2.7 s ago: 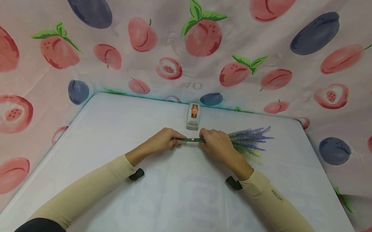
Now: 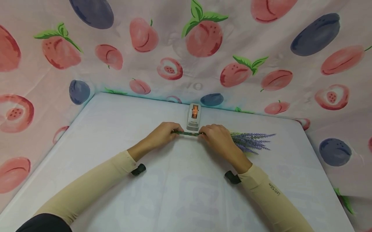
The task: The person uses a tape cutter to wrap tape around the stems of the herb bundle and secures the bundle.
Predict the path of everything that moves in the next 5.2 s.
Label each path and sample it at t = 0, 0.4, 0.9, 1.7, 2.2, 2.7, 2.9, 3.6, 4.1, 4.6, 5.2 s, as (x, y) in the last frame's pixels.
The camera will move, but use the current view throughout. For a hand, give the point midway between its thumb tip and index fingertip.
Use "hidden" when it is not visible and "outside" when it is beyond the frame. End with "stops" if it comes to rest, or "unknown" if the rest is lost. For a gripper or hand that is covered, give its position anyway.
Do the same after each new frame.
purple and yellow-green herb bundle: (237, 140) (236, 136) (235, 134) (235, 132) (234, 132) (234, 133) (235, 134) (235, 133) (234, 132) (231, 127) (231, 127)
left hand: (182, 135) (182, 134) (182, 132) (182, 131) (182, 130) (182, 129) (183, 128) (184, 127) (183, 127) (184, 127) (189, 124)
right hand: (201, 136) (201, 135) (201, 134) (201, 131) (201, 131) (201, 131) (201, 131) (200, 127) stops

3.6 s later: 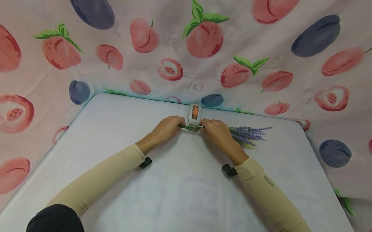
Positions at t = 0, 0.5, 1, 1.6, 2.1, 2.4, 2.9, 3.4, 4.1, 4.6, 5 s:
purple and yellow-green herb bundle: (235, 134) (234, 133) (232, 127) (231, 128) (232, 130) stops

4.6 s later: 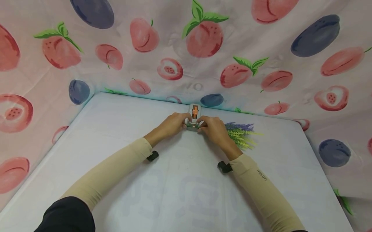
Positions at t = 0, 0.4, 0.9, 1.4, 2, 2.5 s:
left hand: (190, 124) (190, 124) (190, 124) (190, 124) (188, 125) (179, 130)
right hand: (198, 126) (198, 126) (198, 126) (198, 126) (199, 130) (200, 134)

